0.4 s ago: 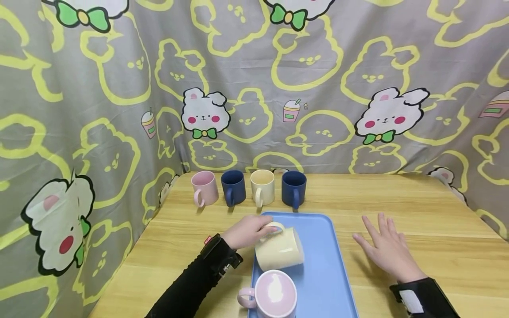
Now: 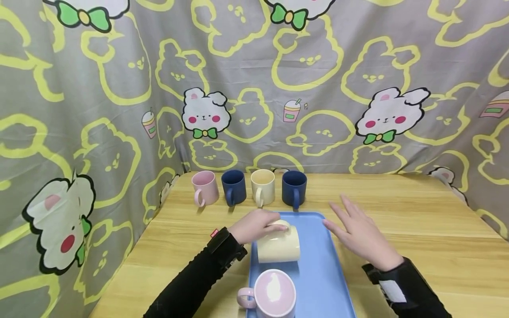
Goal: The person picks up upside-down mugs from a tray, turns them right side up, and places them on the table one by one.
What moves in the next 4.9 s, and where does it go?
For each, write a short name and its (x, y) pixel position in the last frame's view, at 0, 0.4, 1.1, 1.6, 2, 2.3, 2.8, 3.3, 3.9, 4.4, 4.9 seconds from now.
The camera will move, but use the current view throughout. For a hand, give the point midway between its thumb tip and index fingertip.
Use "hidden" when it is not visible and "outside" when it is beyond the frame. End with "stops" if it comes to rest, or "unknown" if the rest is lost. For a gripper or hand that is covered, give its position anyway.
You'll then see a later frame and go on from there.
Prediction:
cream mug: (278, 245) (283, 245) (281, 246) (282, 244) (307, 215) (326, 203) (333, 196) (331, 193) stops
left hand: (284, 230) (292, 229) (297, 230) (291, 228) (254, 214) (233, 218) (219, 225) unknown
right hand: (332, 213) (291, 223) (287, 230) (293, 227) (332, 209) (350, 201) (352, 198) (347, 199) (342, 203) (339, 203) (360, 207)

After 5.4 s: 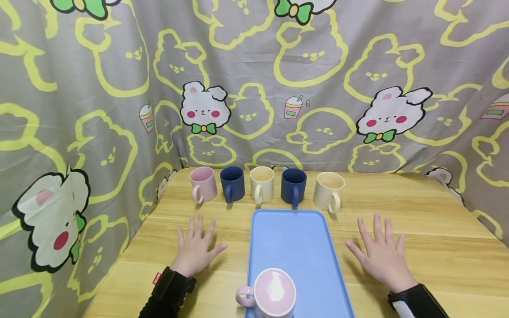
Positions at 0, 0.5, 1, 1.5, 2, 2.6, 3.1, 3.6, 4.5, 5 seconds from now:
pink mug: (274, 295) (274, 296) (271, 295) (265, 290) (275, 282) (284, 271) (283, 265) (295, 265) (331, 228) (366, 204)
left hand: (225, 234) (251, 298) (251, 296) (246, 276) (273, 270) (299, 262) (304, 246) (305, 249) (230, 220) unknown

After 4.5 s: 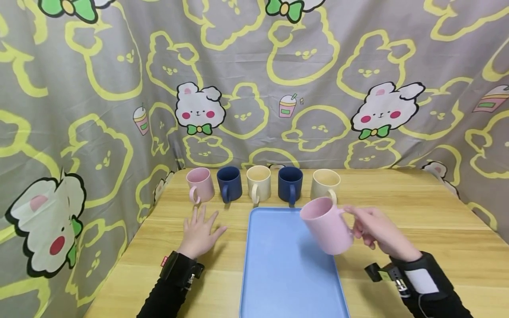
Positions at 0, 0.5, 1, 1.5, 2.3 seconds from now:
pink mug: (327, 225) (362, 200) (363, 196) (363, 193) hidden
right hand: (355, 220) (388, 206) (380, 199) (378, 200) unknown

